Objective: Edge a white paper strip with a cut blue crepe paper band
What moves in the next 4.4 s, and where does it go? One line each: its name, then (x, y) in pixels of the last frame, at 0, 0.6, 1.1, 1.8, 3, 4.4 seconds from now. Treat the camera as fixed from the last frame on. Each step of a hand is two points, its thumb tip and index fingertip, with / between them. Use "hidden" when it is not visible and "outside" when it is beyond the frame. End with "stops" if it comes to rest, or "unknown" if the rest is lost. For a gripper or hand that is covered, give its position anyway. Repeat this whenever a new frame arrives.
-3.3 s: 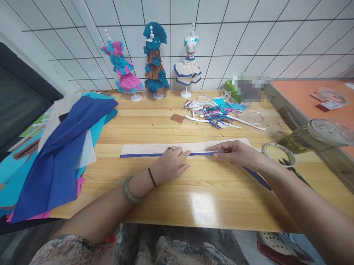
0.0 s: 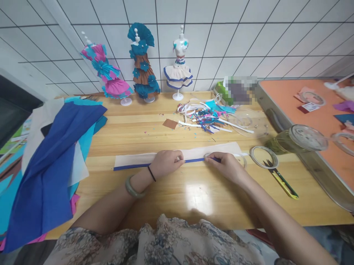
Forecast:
left hand: (183, 162)/(182, 162) (185, 161)/(182, 162) (184, 160)/(181, 161) (180, 157)/(179, 155) (180, 163)/(178, 163) (177, 161)/(175, 164)

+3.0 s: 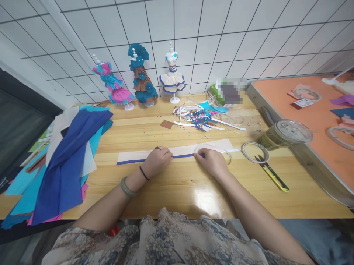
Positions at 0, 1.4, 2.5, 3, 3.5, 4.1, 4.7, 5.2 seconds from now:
left hand: (172, 158)/(172, 158) (170, 156)/(169, 159) (171, 160)/(176, 157) (171, 160)/(178, 157) (166, 162)/(170, 159) (142, 166)/(147, 162) (178, 171)/(174, 155) (179, 172)/(174, 153)

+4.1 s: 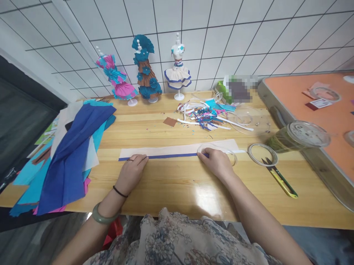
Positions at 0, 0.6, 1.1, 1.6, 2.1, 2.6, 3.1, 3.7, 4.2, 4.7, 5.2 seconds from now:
white tape backing strip: (228, 151) (228, 151) (228, 151) (228, 151) (228, 151) (231, 151) (233, 143) (261, 146) (265, 142) stops
left hand: (143, 163)/(149, 159) (180, 170)/(177, 153) (181, 171)/(176, 151) (186, 171)/(182, 154) (200, 172)/(195, 154) (200, 172)/(195, 153) unknown
right hand: (199, 153)/(202, 158) (200, 153)/(202, 158) (200, 153)/(203, 158) (199, 153)/(203, 157) (201, 151)/(204, 158) (200, 148)/(203, 154) (223, 146)/(223, 150) (265, 146)/(265, 155) (214, 159)/(211, 153) (220, 153)/(214, 151) (226, 153)/(219, 152)

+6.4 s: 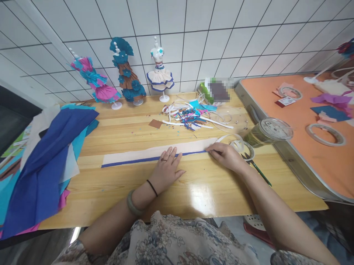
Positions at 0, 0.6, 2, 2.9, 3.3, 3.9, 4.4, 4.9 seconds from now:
left hand: (184, 171)/(182, 155) (184, 171)/(181, 153) (192, 153)/(189, 156) (192, 152)/(193, 153) (192, 153)/(193, 154) (196, 158)/(195, 153) (199, 162)/(198, 153) (202, 162)/(202, 152)
right hand: (212, 153)/(205, 152) (213, 153)/(208, 152) (214, 150)/(209, 146) (215, 150)/(213, 149) stops

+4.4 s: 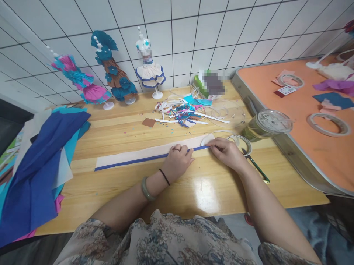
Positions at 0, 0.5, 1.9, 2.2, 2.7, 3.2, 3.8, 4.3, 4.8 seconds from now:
narrow blue crepe paper band: (157, 157) (157, 156) (157, 157) (149, 159) (157, 157) stops
white tape backing strip: (231, 135) (231, 135) (222, 133) (222, 132) (223, 133) (237, 127) (246, 127) (238, 131) (244, 135)
left hand: (193, 161)/(192, 151) (196, 160)/(197, 150) (197, 165)/(195, 150) (178, 168)/(174, 154) (201, 169)/(196, 149) (206, 167)/(202, 149) (209, 167)/(204, 148) (209, 167)/(203, 147) unknown
right hand: (213, 148)/(205, 147) (213, 148)/(205, 147) (202, 147)/(203, 139) (203, 147)/(203, 140) (202, 147)/(200, 142) (222, 136)/(219, 144) (240, 136)/(237, 133) (237, 132)/(240, 126) (245, 141)/(257, 127)

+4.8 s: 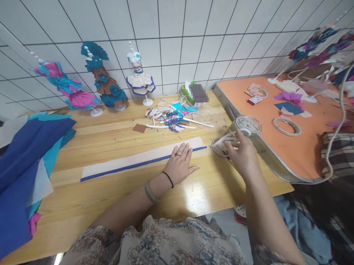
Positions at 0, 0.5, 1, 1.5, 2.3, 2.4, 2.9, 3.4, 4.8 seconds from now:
white tape backing strip: (226, 138) (236, 145) stops
right hand: (227, 142)/(235, 130) (205, 148)/(200, 144) (206, 147)/(203, 147) (208, 148)/(203, 148) (209, 148)/(202, 148) (210, 147)/(203, 146) (209, 149)/(204, 150) (206, 150)/(201, 150) (183, 170)/(175, 158)

